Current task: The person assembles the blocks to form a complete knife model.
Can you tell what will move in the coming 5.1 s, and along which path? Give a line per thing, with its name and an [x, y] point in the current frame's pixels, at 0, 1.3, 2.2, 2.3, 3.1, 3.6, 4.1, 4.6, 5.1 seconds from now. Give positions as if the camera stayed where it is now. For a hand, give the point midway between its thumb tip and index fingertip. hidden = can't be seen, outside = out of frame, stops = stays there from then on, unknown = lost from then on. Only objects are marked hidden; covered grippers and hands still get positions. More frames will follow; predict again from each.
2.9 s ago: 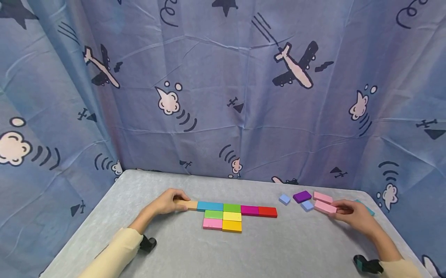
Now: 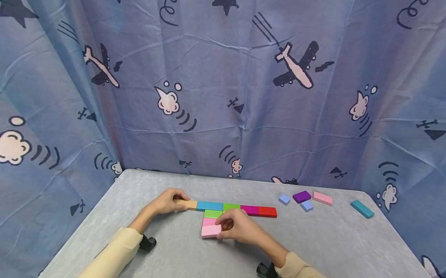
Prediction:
right hand: [224, 231] [224, 233] [269, 215] [282, 212] [329, 199] [329, 198] [325, 198] [327, 200] [322, 199]

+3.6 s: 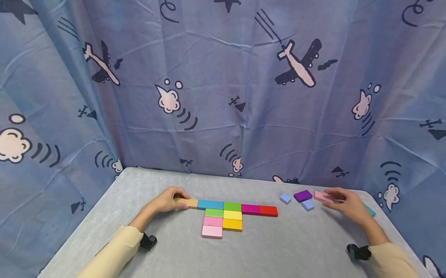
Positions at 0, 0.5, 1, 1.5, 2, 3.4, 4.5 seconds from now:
light pink rectangular block: [324, 197] [324, 198] [323, 198] [318, 198] [306, 203] [248, 231] [232, 234]
right hand: [330, 197] [326, 197] [328, 199] [323, 198] [311, 203] [253, 232] [237, 236]

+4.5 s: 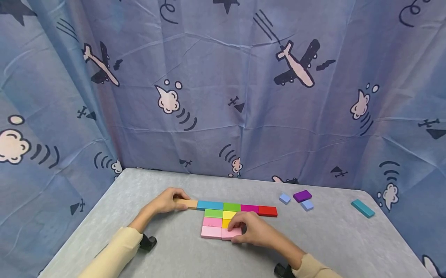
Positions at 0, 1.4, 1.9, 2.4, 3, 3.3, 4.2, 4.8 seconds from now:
left hand: [197, 204] [197, 204] [199, 201] [205, 202] [225, 222] [227, 226] stops
right hand: [237, 236] [247, 232] [274, 220] [297, 212] [312, 202] [311, 195] [303, 194] [303, 194]

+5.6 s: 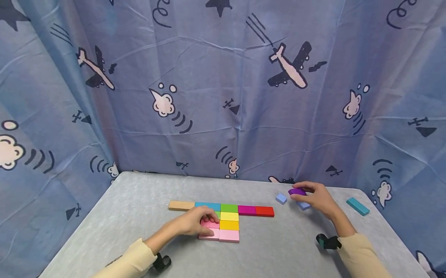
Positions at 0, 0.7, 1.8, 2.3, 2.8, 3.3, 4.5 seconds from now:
purple rectangular block: [298, 193] [290, 197] [262, 216] [250, 214] [248, 216] stops
right hand: [299, 191] [290, 197] [263, 217] [253, 215] [250, 216] [250, 217] [261, 212]

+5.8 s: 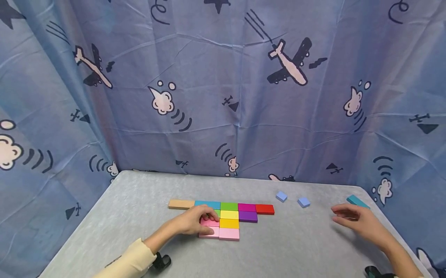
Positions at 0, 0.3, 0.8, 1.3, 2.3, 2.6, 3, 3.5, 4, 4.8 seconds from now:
teal rectangular block: [358, 202] [358, 202] [358, 204] [355, 204] [297, 212] [277, 218] [258, 222] [249, 226] stops
right hand: [338, 213] [354, 205] [363, 200] [361, 204] [305, 212] [285, 218] [266, 223] [258, 227] [260, 227] [262, 226]

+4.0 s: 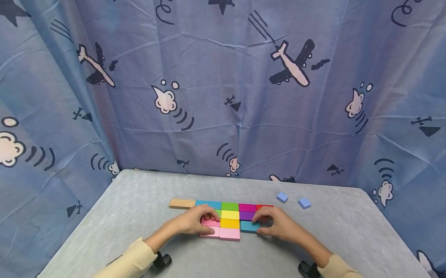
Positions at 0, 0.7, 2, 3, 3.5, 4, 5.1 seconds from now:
small light blue square block: [282, 197] [282, 197] [282, 197] [279, 200] [270, 210] [265, 216] [265, 218]
right hand: [261, 227] [263, 227] [289, 196] [286, 200] [277, 211] [271, 215] [274, 218]

